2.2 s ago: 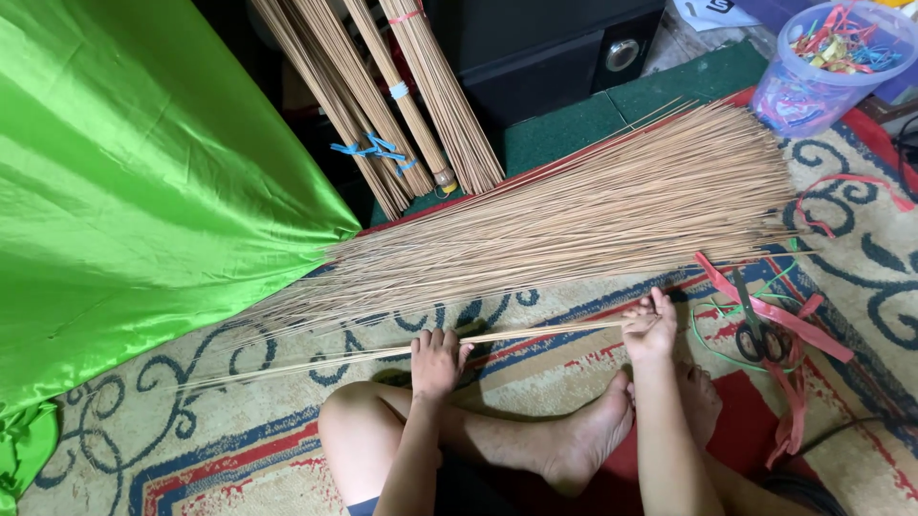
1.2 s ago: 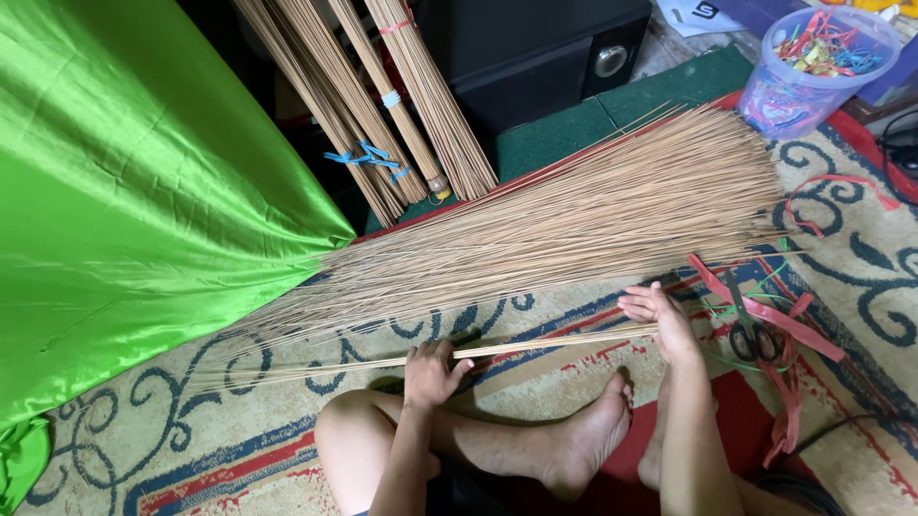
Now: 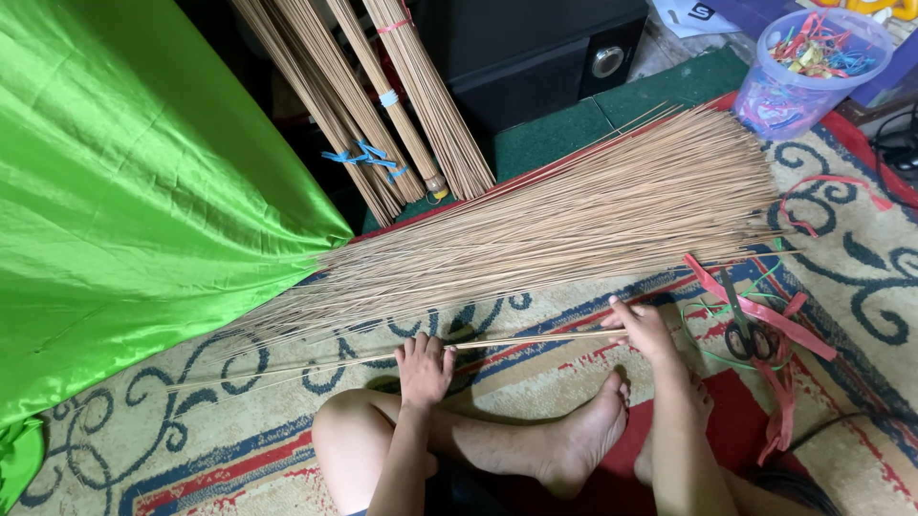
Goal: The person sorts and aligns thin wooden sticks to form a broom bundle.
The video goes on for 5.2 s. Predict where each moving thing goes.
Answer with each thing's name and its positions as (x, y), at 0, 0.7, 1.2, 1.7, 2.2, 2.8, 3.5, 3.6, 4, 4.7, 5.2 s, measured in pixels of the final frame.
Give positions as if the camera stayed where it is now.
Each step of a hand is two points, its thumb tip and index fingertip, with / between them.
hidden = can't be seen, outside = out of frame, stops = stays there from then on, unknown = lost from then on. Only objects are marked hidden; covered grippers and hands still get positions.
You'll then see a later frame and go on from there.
single thin wooden stick: hidden hidden hidden hidden hidden (464, 320) (462, 315) (463, 324) (477, 333) (477, 342) (479, 330)
left hand: (456, 350)/(438, 355) (450, 347)/(431, 352) (459, 359)/(450, 358) (455, 359)/(450, 358) (460, 337)/(443, 312) (443, 331)/(442, 328) (427, 329)/(423, 326) (421, 347)/(419, 340) (439, 351)/(436, 350) (413, 345)/(407, 349) (425, 344)/(415, 346)
right hand: (609, 298)/(603, 319) (586, 317)/(599, 352) (568, 343)/(575, 338) (571, 353)/(567, 340) (559, 348)/(560, 324) (564, 340)/(564, 314) (568, 318)/(574, 289) (557, 316)/(563, 278) (531, 325)/(516, 312) (556, 314)/(564, 330) (555, 325)/(555, 325)

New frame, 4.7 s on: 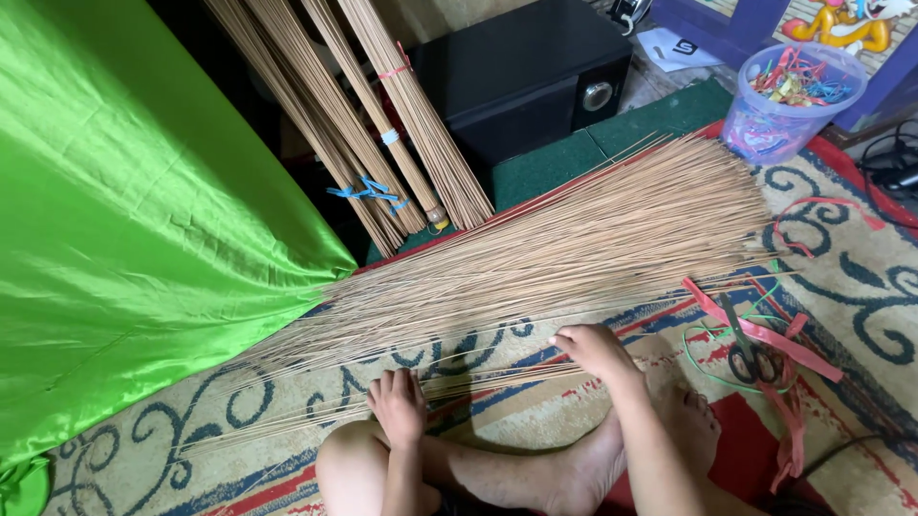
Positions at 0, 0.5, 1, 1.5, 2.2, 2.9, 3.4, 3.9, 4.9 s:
left hand: (413, 374)/(407, 378) (424, 372)/(415, 375) (450, 388)/(441, 396) (431, 380)/(422, 387) (447, 383)/(439, 393) (431, 380)/(425, 388) (438, 381)/(431, 388) (444, 382)/(438, 389) (429, 379)/(424, 389)
right hand: (553, 340)/(561, 356) (552, 351)/(552, 352) (510, 383)/(509, 385) (565, 356)/(565, 356) (533, 374)/(531, 369) (538, 351)/(538, 350) (537, 355)/(536, 351) (531, 363)/(532, 359) (547, 347)/(549, 345)

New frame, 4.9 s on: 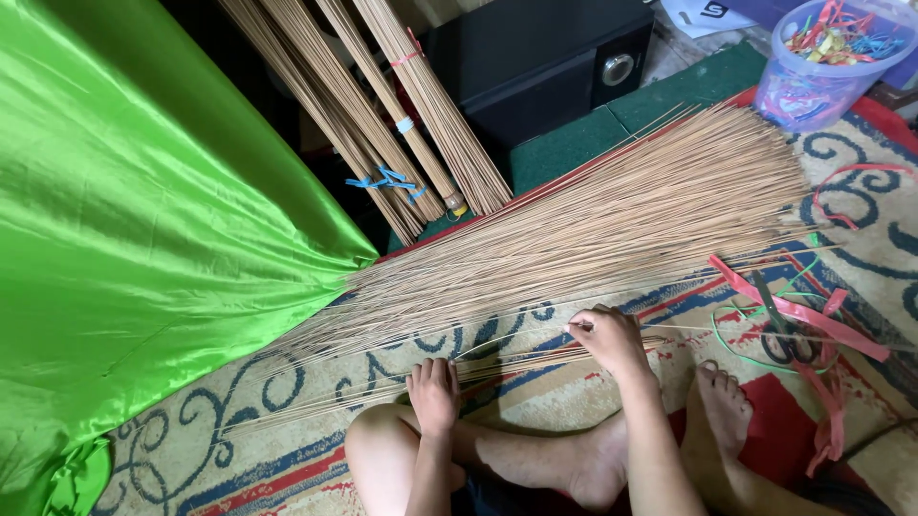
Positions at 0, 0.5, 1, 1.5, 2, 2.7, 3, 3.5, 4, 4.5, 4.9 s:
left hand: (451, 363)/(446, 372) (463, 367)/(455, 377) (449, 365)/(442, 371) (429, 361)/(423, 365) (413, 358)/(408, 361) (445, 366)/(440, 369) (455, 365)/(447, 369) (435, 364)/(431, 365) (445, 363)/(440, 365) (438, 365)/(434, 364) (437, 361)/(433, 363)
right hand: (567, 328)/(569, 326) (559, 329)/(559, 328) (549, 334)/(546, 328) (558, 335)/(559, 331) (574, 327)/(577, 328) (541, 352)/(540, 350) (543, 355)/(541, 353) (560, 335)/(560, 335) (547, 339)/(549, 340) (542, 341)/(543, 346) (547, 343)/(544, 346)

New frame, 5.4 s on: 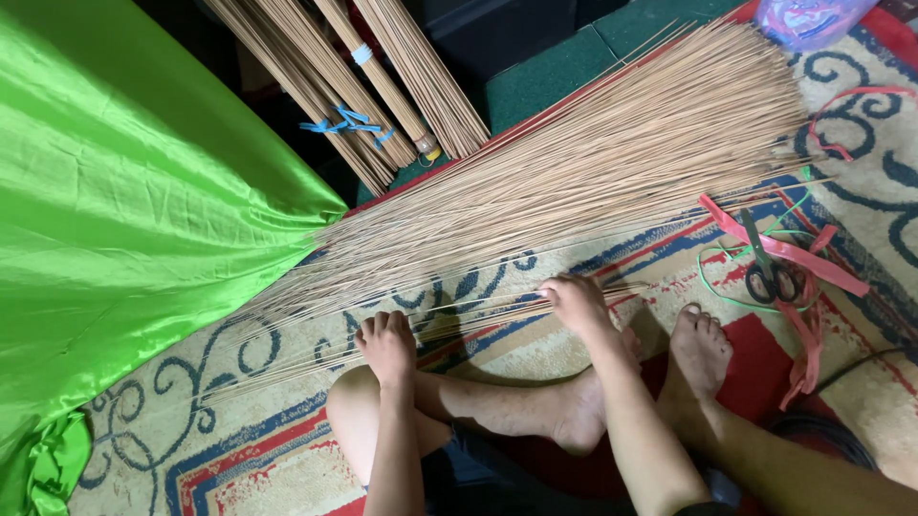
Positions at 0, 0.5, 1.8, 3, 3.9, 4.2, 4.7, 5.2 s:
left hand: (401, 318)/(399, 326) (417, 317)/(414, 325) (453, 345)/(445, 324) (454, 319)/(431, 326) (448, 315)/(435, 318) (448, 315)/(432, 322) (445, 316)/(432, 328) (446, 317)/(439, 329)
right hand: (545, 294)/(541, 295) (555, 290)/(549, 293) (565, 310)/(564, 297) (652, 218)/(637, 210) (627, 250)/(621, 245) (626, 247)/(612, 240) stops

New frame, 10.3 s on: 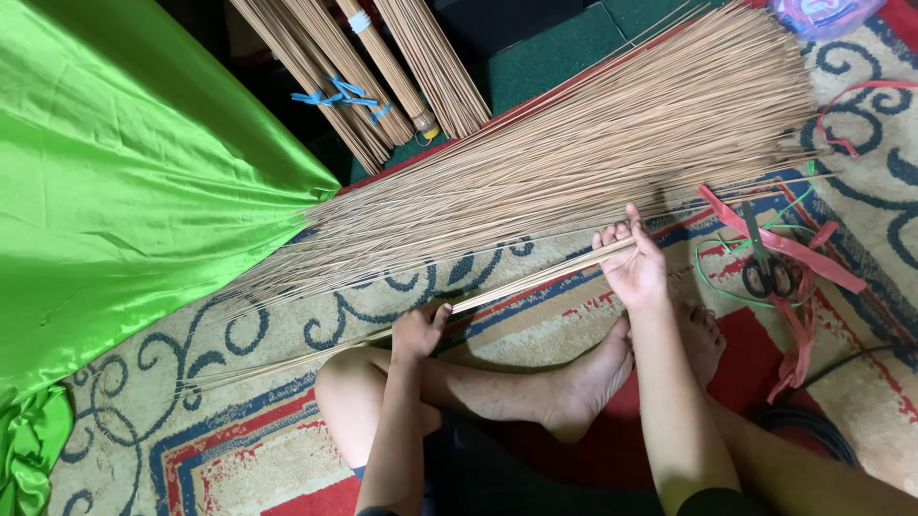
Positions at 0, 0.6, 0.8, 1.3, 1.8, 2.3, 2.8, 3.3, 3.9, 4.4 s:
right hand: (639, 223)/(630, 205) (641, 225)/(631, 209) (646, 230)/(638, 213) (648, 230)/(641, 216) (643, 228)/(631, 221) (640, 232)/(634, 230) (632, 238)/(628, 239) (609, 245)/(601, 236) (615, 256)/(606, 250) (606, 260)/(601, 253)

